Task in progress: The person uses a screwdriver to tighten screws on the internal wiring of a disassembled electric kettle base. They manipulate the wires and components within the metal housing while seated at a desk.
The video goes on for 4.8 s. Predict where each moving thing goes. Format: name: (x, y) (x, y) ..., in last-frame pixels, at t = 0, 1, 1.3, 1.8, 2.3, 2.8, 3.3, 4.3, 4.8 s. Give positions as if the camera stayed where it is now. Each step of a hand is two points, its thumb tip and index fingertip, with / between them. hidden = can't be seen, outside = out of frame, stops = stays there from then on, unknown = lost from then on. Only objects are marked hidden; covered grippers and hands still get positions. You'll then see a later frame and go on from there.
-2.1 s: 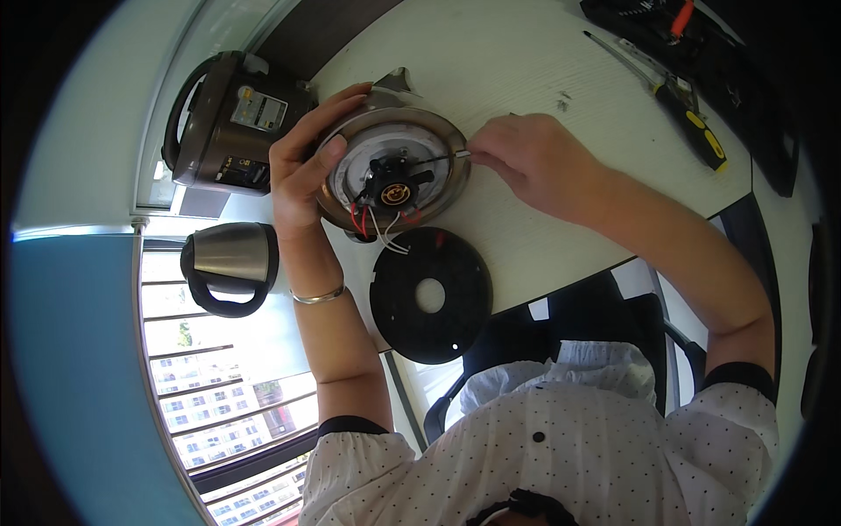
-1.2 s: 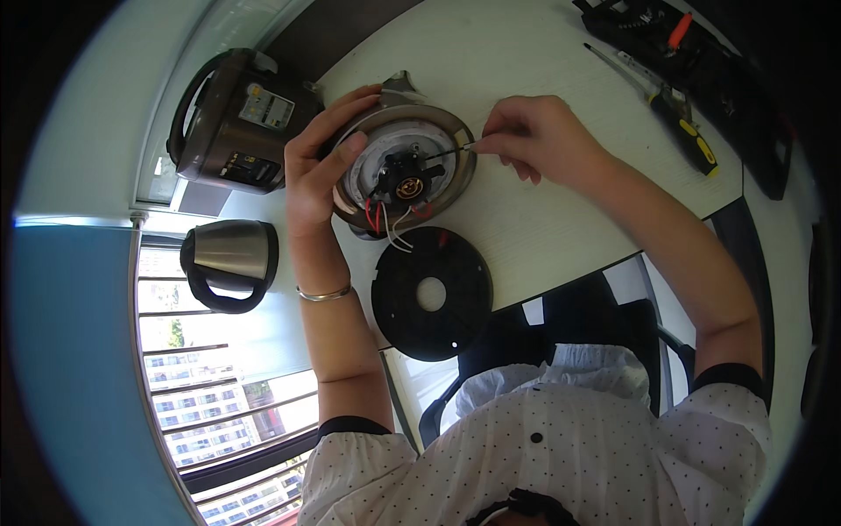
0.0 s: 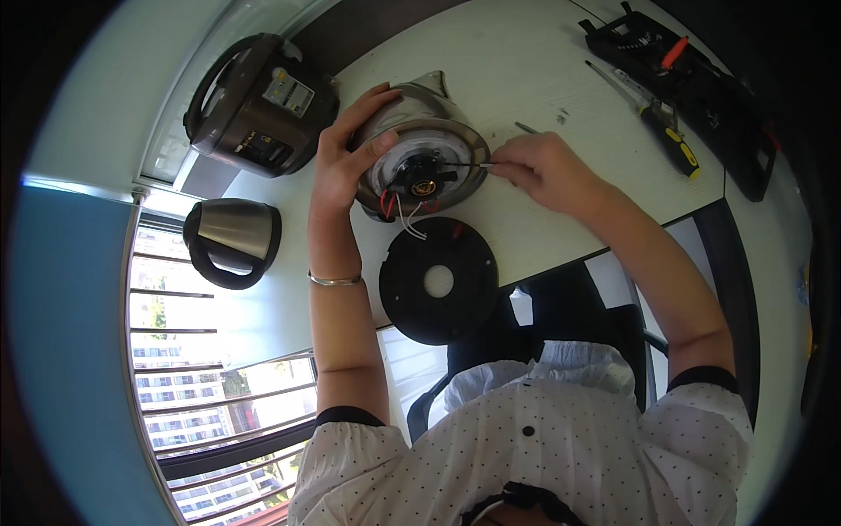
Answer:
small thin screwdriver: (478, 164) (480, 167) (484, 171) (485, 154) (476, 154) (471, 146) (463, 149) (475, 160) (482, 156)
right hand: (495, 173)/(495, 167) (498, 181)/(501, 176) (501, 181)/(508, 178) (498, 161)/(503, 159) (490, 160)/(490, 158) (491, 150)/(489, 150) (494, 160)/(489, 154) (490, 168)/(494, 174) (496, 165)/(496, 163)

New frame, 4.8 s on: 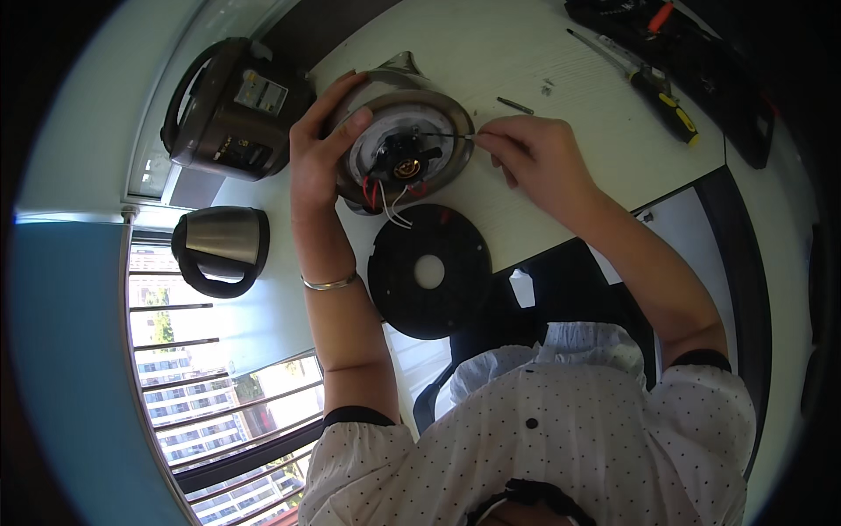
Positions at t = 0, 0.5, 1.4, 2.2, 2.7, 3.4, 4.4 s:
small thin screwdriver: (464, 137) (462, 139) (461, 134) (455, 135) (465, 142) (476, 123) (447, 119)
left hand: (369, 112)/(363, 80) (364, 102)/(369, 76) (366, 94)/(370, 71) (360, 85)/(375, 69) (361, 78)/(375, 71) (347, 68)/(369, 73) (343, 70)/(370, 79)
right hand: (479, 145)/(480, 142) (474, 146)/(475, 153) (481, 149)/(479, 140) (471, 144)/(473, 137) (477, 157)/(475, 150) (490, 138)/(498, 129) (467, 130)/(478, 131)

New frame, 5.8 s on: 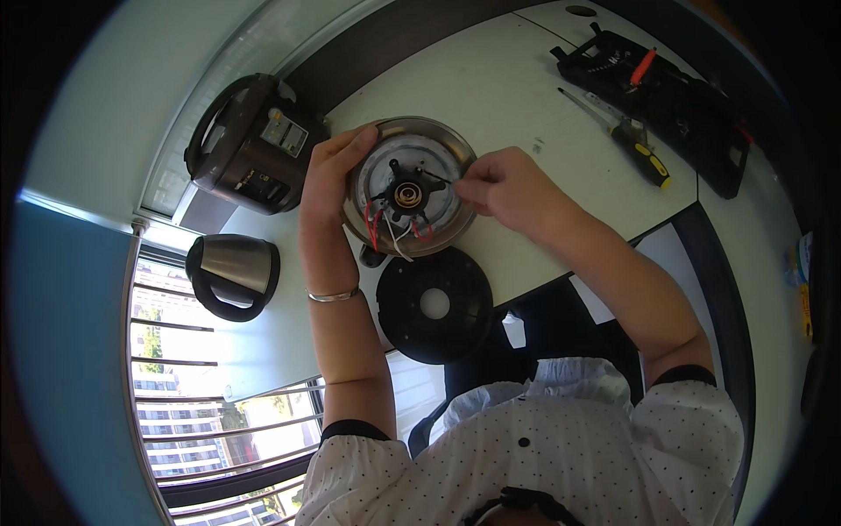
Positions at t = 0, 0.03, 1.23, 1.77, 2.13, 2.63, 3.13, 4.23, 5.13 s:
right hand: (453, 188)/(461, 196) (452, 184)/(457, 193) (466, 181)/(480, 188) (470, 192)/(488, 200) (468, 190)/(484, 199) (466, 178)/(465, 197) (467, 192)/(480, 198) (466, 185)/(480, 192) (466, 184)/(481, 191)

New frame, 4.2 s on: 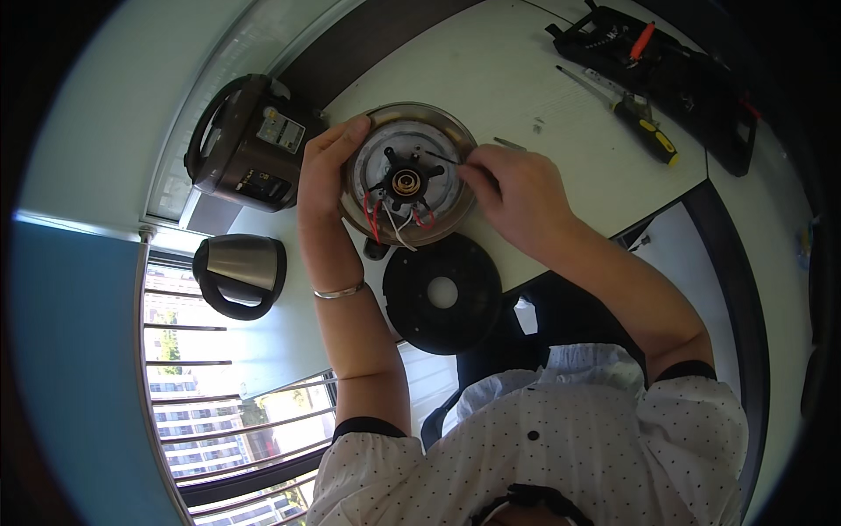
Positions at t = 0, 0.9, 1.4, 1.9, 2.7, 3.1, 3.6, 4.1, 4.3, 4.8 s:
small thin screwdriver: (451, 160) (451, 160) (447, 164) (483, 145) (544, 177) (523, 172) (507, 186) stops
short metal screwdriver bit: (510, 145) (510, 145) (510, 145) (510, 145) (510, 145) (510, 145) (492, 149) (448, 154) stops
left hand: (361, 119)/(386, 122) (363, 121)/(386, 122) (364, 125)/(384, 123) (381, 126)/(393, 118) (398, 130)/(392, 114) (401, 132)/(392, 115) (398, 132)/(390, 116) (400, 133)/(392, 115) stops
right hand: (463, 170)/(478, 176) (463, 168)/(479, 175) (458, 171)/(464, 182) (483, 146)/(484, 162) (549, 180)/(548, 174) (528, 174)/(528, 168) (491, 162)/(490, 152) (452, 160)/(458, 155) stops

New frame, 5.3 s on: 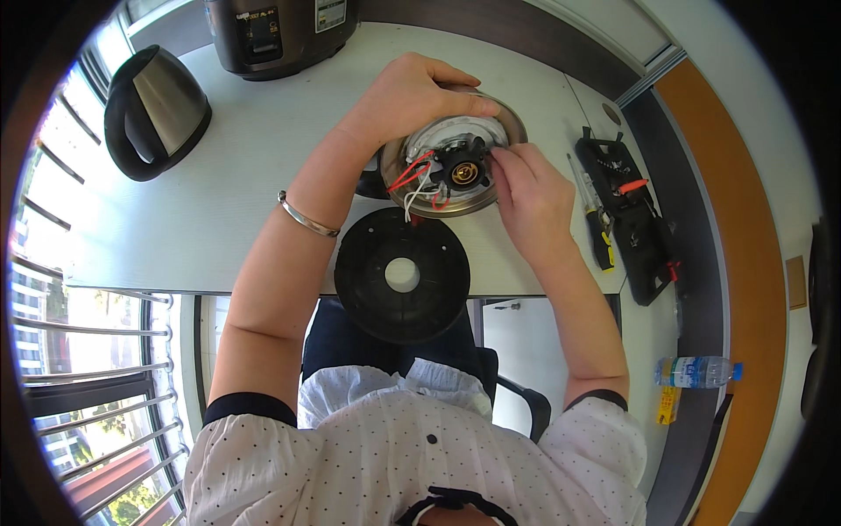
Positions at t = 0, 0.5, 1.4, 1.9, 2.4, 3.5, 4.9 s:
right hand: (496, 166)/(496, 153) (496, 172)/(488, 154) (502, 174)/(502, 162) (494, 156)/(497, 156) (491, 151)/(495, 156) (483, 163)/(487, 157) (480, 163)/(482, 166)

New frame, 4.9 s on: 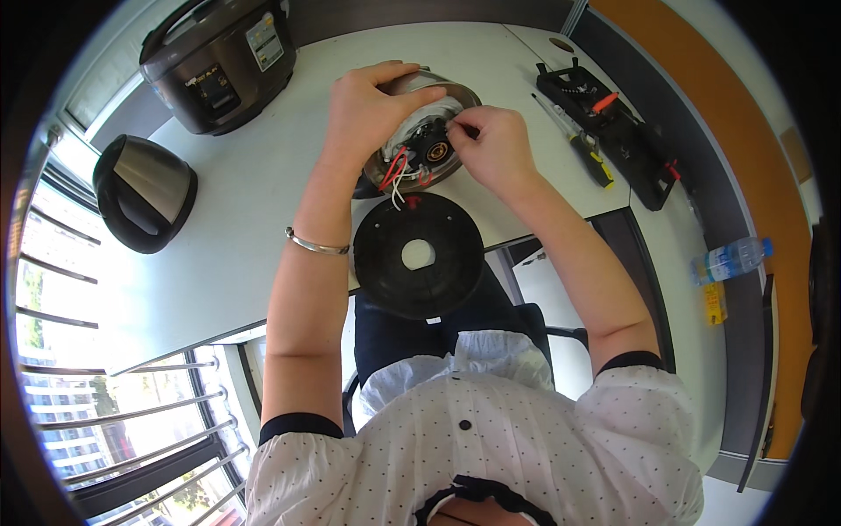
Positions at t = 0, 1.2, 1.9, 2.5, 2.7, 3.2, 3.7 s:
steel kettle body with exposed wiring: (419, 134) (414, 131) (408, 130) (397, 131) (396, 132) (407, 120) (405, 118)
round black plastic base cover: (418, 255) (418, 255) (406, 240) (347, 239) (341, 243) stops
left hand: (437, 93)/(413, 70) (404, 87)/(383, 49) (431, 312)/(438, 278) (330, 299)/(329, 272) (391, 221)/(390, 195) (415, 150)/(412, 138) (411, 145)/(410, 141)
right hand: (451, 127)/(454, 129) (449, 102)/(432, 73) (453, 102)/(443, 77) (435, 118)/(444, 75) (434, 118)/(441, 80) (428, 118)/(442, 78) (423, 120)/(441, 79)

